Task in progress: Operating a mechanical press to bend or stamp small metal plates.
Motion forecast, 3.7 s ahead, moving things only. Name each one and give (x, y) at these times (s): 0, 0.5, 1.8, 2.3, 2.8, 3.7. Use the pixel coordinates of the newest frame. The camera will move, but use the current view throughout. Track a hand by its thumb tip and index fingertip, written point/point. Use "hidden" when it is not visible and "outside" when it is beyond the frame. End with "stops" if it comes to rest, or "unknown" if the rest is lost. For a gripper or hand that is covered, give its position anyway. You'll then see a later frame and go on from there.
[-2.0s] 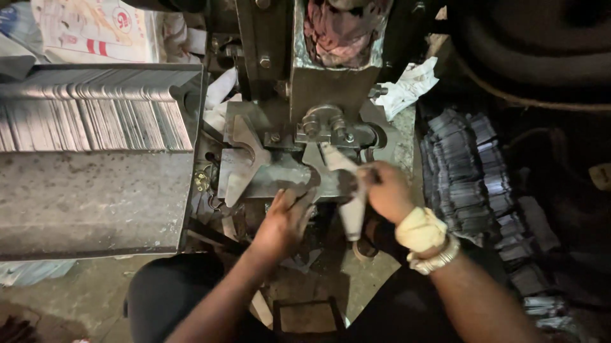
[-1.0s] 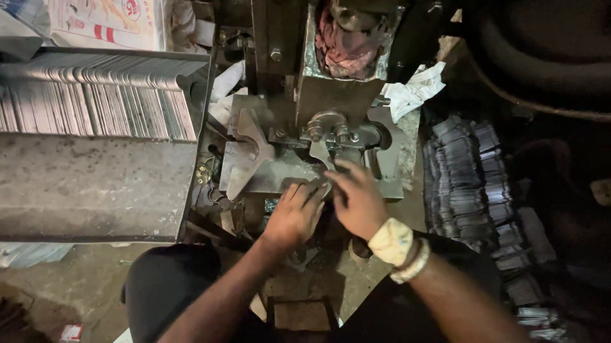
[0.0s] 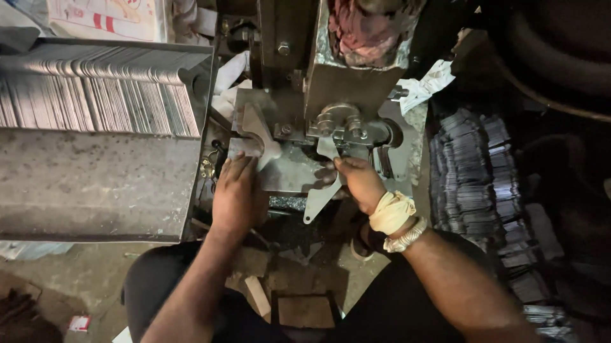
curved flat metal plate: (334, 179) (336, 184) (406, 144) (406, 144) (406, 144) hidden
curved flat metal plate: (267, 149) (325, 172) (338, 166) (338, 180) (335, 176) hidden
left hand: (257, 182)/(255, 158) (306, 220)/(315, 198) (332, 212)/(335, 193) (254, 178)/(253, 164) (267, 177)/(265, 160) (272, 194)/(277, 178)
right hand: (336, 160)/(326, 169) (345, 169)/(341, 172) (341, 196)/(332, 173) (342, 163)/(331, 168) (335, 160)/(326, 166) (409, 137)/(414, 132)

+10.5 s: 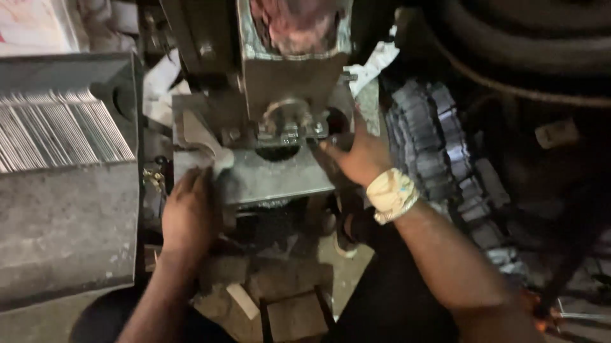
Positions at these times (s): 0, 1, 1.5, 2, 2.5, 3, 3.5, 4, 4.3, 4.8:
curved flat metal plate: (218, 155) (295, 167) (289, 161) (279, 205) (291, 176) (286, 181) (363, 138) (349, 118) (349, 124) (349, 124)
curved flat metal plate: hidden (212, 161) (212, 161) (212, 161) (212, 158) (270, 172) (296, 169) (296, 167) (289, 162) (296, 188)
left hand: (215, 192)/(211, 170) (293, 205)/(291, 183) (291, 210)/(291, 187) (255, 225)/(254, 193) (204, 193)/(198, 171) (259, 223)/(260, 202) (293, 205)/(290, 182) (292, 208)/(291, 185) (294, 210)/(292, 187) (212, 191)/(198, 168)
right hand: (323, 150)/(357, 110) (350, 135)/(358, 116) (305, 191)/(287, 166) (301, 208)/(295, 197) (290, 157)/(285, 165) (292, 159)/(288, 166) (370, 122)/(369, 122) (339, 123)/(342, 114) (303, 197)/(291, 166) (299, 171)/(290, 178)

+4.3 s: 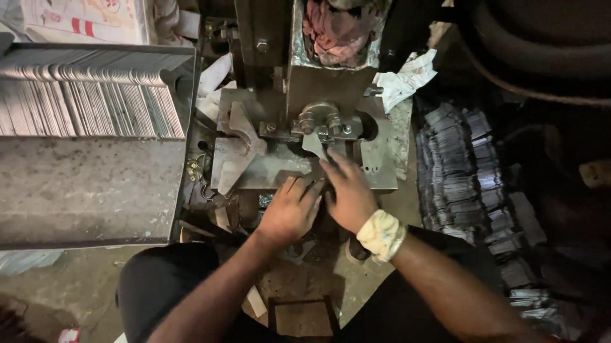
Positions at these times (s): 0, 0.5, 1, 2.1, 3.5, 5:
curved flat metal plate: (321, 157) (323, 185) (302, 201) (319, 176) (386, 133) (384, 132)
curved flat metal plate: (254, 146) (254, 146) (254, 146) (254, 142) (323, 168) (319, 169)
curved flat metal plate: hidden hidden hidden hidden (254, 147) (248, 135)
left hand: (318, 203)/(320, 181) (248, 172)/(241, 150) (241, 179)/(242, 151) (247, 171)/(247, 154) (313, 206)/(317, 184) (236, 174)/(233, 147)
right hand: (329, 192)/(322, 160) (329, 169)/(318, 175) (307, 188)/(302, 198) (322, 158)/(316, 167) (386, 124)/(391, 119) (320, 154)/(313, 162)

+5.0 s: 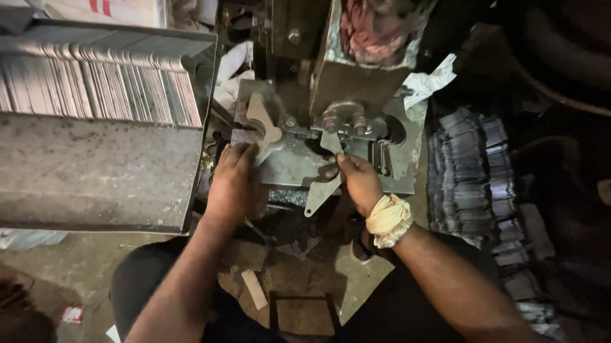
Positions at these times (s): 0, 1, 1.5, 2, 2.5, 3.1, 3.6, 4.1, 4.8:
curved flat metal plate: (338, 171) (408, 139) (407, 136) (407, 136) (407, 136) hidden hidden hidden hidden
curved flat metal plate: (270, 134) (345, 167) (344, 164) (340, 186) (336, 170) (379, 183) hidden hidden (418, 142)
curved flat metal plate: hidden (274, 142) (274, 142) (274, 142) (272, 140) (342, 166) (352, 153) (361, 143) (347, 181)
left hand: (255, 173)/(255, 146) (331, 202)/(336, 180) (333, 205)/(337, 183) (268, 172)/(261, 142) (258, 174)/(257, 146) (328, 202)/(333, 181) (333, 218)/(344, 202) (364, 201)/(368, 181) (268, 176)/(259, 154)
right hand: (339, 156)/(332, 164) (409, 121)/(413, 116) (350, 191)/(341, 168) (342, 178)/(335, 183) (339, 154)/(331, 158) (389, 175)/(389, 174) (390, 118)/(395, 111) (379, 167)/(376, 150) (354, 167)/(349, 172)

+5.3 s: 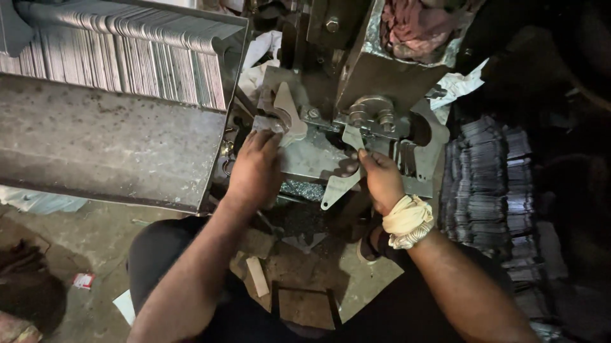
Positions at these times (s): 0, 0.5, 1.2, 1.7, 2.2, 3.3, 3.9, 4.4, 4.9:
curved flat metal plate: (356, 168) (410, 172) (430, 134) (435, 134) (435, 134) (435, 134) hidden hidden hidden
curved flat metal plate: (295, 128) (358, 163) (362, 160) (354, 166) (351, 168) (447, 161) (443, 128) stops
curved flat metal plate: hidden (293, 130) (293, 130) (293, 130) (291, 130) (362, 158) (362, 158) (338, 187) (351, 165)
left hand: (279, 155)/(279, 135) (332, 197)/(345, 177) (337, 199)/(352, 176) (340, 206)/(346, 178) (277, 154)/(278, 134) (345, 191)/(355, 170) (337, 195)/(354, 171) (315, 182)/(323, 155) (275, 152)/(275, 128)
right hand: (360, 151)/(353, 160) (419, 168)/(417, 171) (437, 128)/(442, 123) (360, 197)/(351, 173) (359, 151)/(353, 156) (459, 144)/(461, 142) (410, 157)/(412, 146) (360, 196)/(354, 178) (356, 145)/(350, 154)

